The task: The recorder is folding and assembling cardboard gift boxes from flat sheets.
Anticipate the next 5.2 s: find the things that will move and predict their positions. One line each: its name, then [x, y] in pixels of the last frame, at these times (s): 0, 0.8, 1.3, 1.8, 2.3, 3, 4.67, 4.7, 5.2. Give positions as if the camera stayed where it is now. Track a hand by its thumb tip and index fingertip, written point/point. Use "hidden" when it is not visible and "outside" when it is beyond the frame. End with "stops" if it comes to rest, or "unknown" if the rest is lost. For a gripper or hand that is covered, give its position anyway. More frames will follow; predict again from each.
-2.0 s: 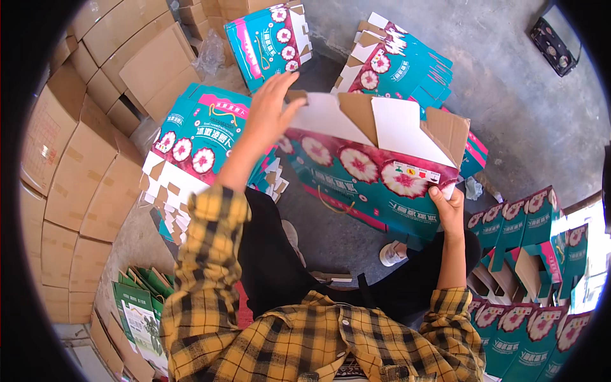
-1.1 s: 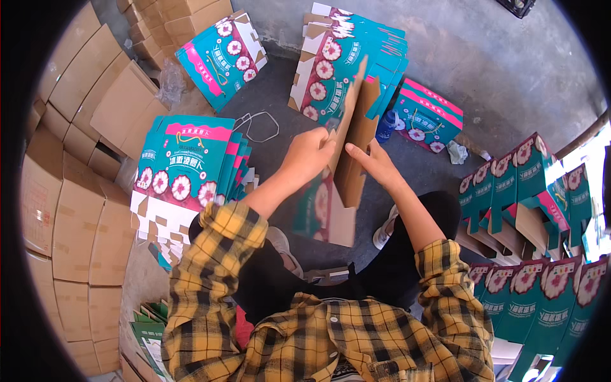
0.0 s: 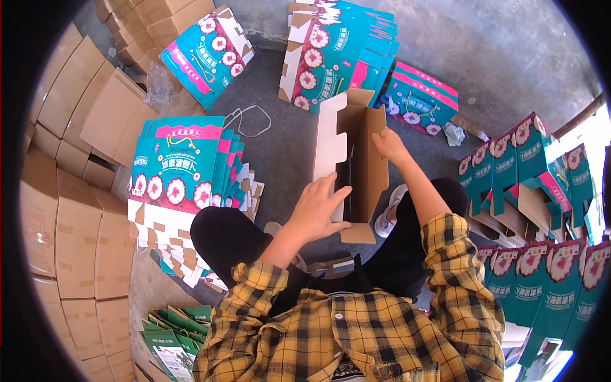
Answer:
teal and pink cardboard gift box: [350, 162] [354, 169] [354, 169] [350, 171] [323, 162] [320, 162] [328, 145] [334, 152] [335, 172]
left hand: [347, 220]/[349, 184] [356, 223]/[352, 195] [347, 219]/[334, 191] [363, 222]/[361, 201] [298, 185]/[278, 168] [303, 191]/[299, 173] [244, 172]/[263, 167] [247, 172]/[267, 168] [260, 175]/[280, 176]
right hand: [374, 133]/[376, 131] [380, 109]/[380, 89] [370, 126]/[368, 126] [372, 132]/[380, 130] [371, 136]/[381, 139] [355, 169]/[346, 149] [393, 120]/[382, 127] [394, 121]/[381, 127] [379, 133]/[373, 137]

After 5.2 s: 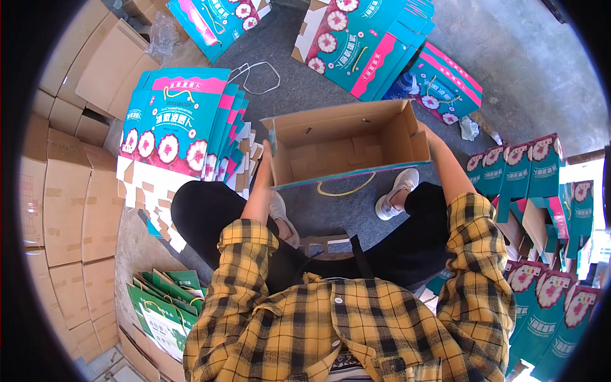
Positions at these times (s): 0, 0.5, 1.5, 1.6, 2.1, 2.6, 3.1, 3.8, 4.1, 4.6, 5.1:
teal and pink cardboard gift box: [347, 145] [346, 159] [345, 165] [347, 164] [345, 165] [340, 164] [347, 162] [567, 158] [574, 178] [574, 166] [572, 162]
left hand: [264, 139]/[284, 141] [291, 154]/[280, 153] [277, 164]/[276, 163] [281, 162]/[282, 160] [310, 179]/[290, 164] [302, 179]/[287, 168] [306, 166]/[298, 170] [528, 151]/[529, 114] [549, 183]/[560, 154] [486, 187]/[502, 164] [197, 203]/[186, 203]
right hand: [399, 111]/[391, 115] [387, 131]/[390, 130] [386, 150]/[387, 121] [385, 153]/[383, 121] [394, 139]/[397, 120] [386, 160]/[384, 159] [380, 148]/[397, 146] [571, 208]/[580, 214] [577, 226]/[585, 243] [578, 179]/[592, 182] [457, 150]/[457, 128]

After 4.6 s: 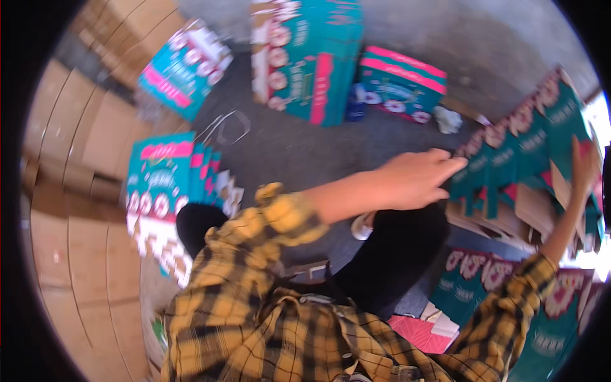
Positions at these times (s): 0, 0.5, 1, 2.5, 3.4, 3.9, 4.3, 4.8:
teal and pink cardboard gift box: [567, 122] [554, 116] stops
teal and pink cardboard gift box: [158, 183] [158, 183] [160, 196] [245, 170] [260, 165] [276, 204] [272, 182] [276, 169]
left hand: [441, 192]/[457, 157] [191, 251]/[184, 251] [185, 247]/[186, 251] [225, 222]/[228, 211] [244, 249]/[254, 252] [201, 204]/[190, 173] [247, 202]/[247, 190] [255, 198]/[252, 186]
right hand: [578, 135]/[595, 132] [398, 158]/[393, 132] [349, 181]/[344, 165] [251, 165]/[256, 163] [286, 153]/[291, 151] [272, 164]/[253, 160] [273, 105]/[269, 80] [280, 157]/[292, 145]

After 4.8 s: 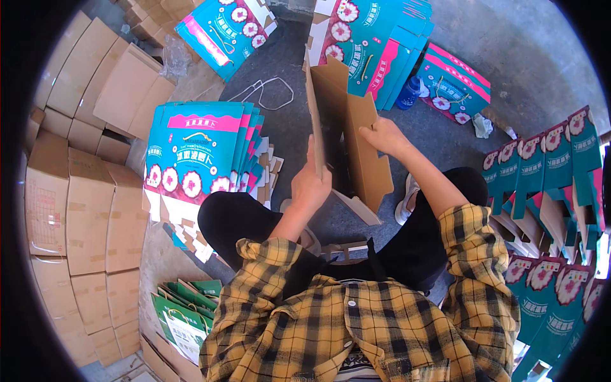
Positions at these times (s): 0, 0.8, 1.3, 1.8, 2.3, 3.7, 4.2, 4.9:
teal and pink cardboard gift box: [346, 138] [360, 141] [357, 135] [344, 134] [341, 155] [342, 176] [336, 115] [350, 168]
left hand: [325, 164]/[320, 151] [351, 201]/[347, 171] [351, 189]/[348, 168] [362, 190]/[359, 168] [315, 189]/[315, 170] [265, 168]/[282, 166] [256, 155]/[272, 147] [291, 164]/[291, 164]
right hand: [358, 126]/[364, 118] [379, 107]/[383, 112] [379, 107]/[381, 112] [388, 94]/[387, 96] [391, 99]/[383, 121] [400, 115]/[392, 137] [433, 102]/[412, 105] [399, 137]/[399, 145]

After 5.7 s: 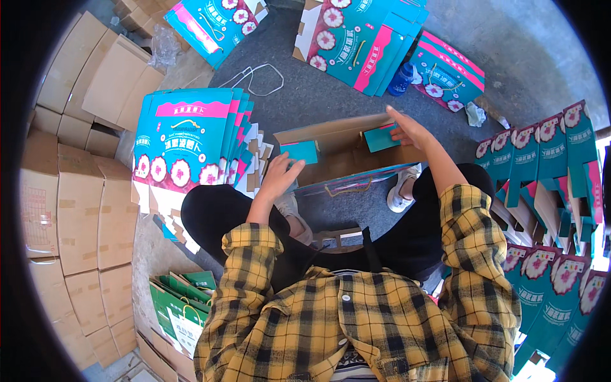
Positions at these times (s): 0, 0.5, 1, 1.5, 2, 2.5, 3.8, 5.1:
teal and pink cardboard gift box: [348, 153] [342, 159] [344, 159] [344, 161] [340, 162] [344, 161] hidden [580, 143]
left hand: [302, 161]/[294, 159] [284, 159]/[284, 156] [304, 174]/[286, 159] [304, 175]/[285, 163] [292, 165]/[281, 162] [307, 165]/[299, 167] unknown
right hand: [390, 104]/[394, 116] [387, 147]/[382, 116] [385, 149]/[378, 121] [392, 146]/[394, 152] [383, 157]/[388, 147] [380, 147]/[394, 143] unknown

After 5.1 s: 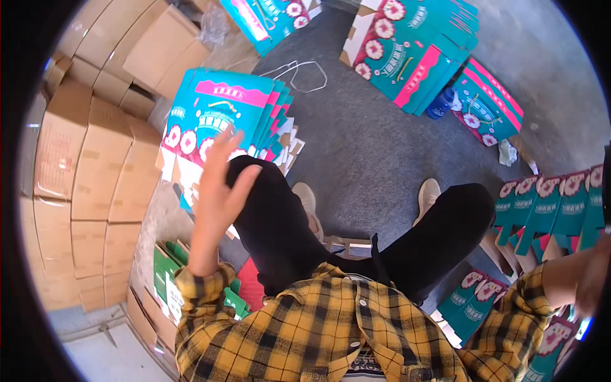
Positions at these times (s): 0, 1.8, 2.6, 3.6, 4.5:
teal and pink cardboard gift box: [212, 122] [212, 122] [217, 133] [226, 128] [310, 107]
left hand: [252, 169]/[231, 135] [97, 186]/[89, 164] [215, 188]/[214, 193] [227, 169]/[230, 169] [329, 130]/[331, 114]

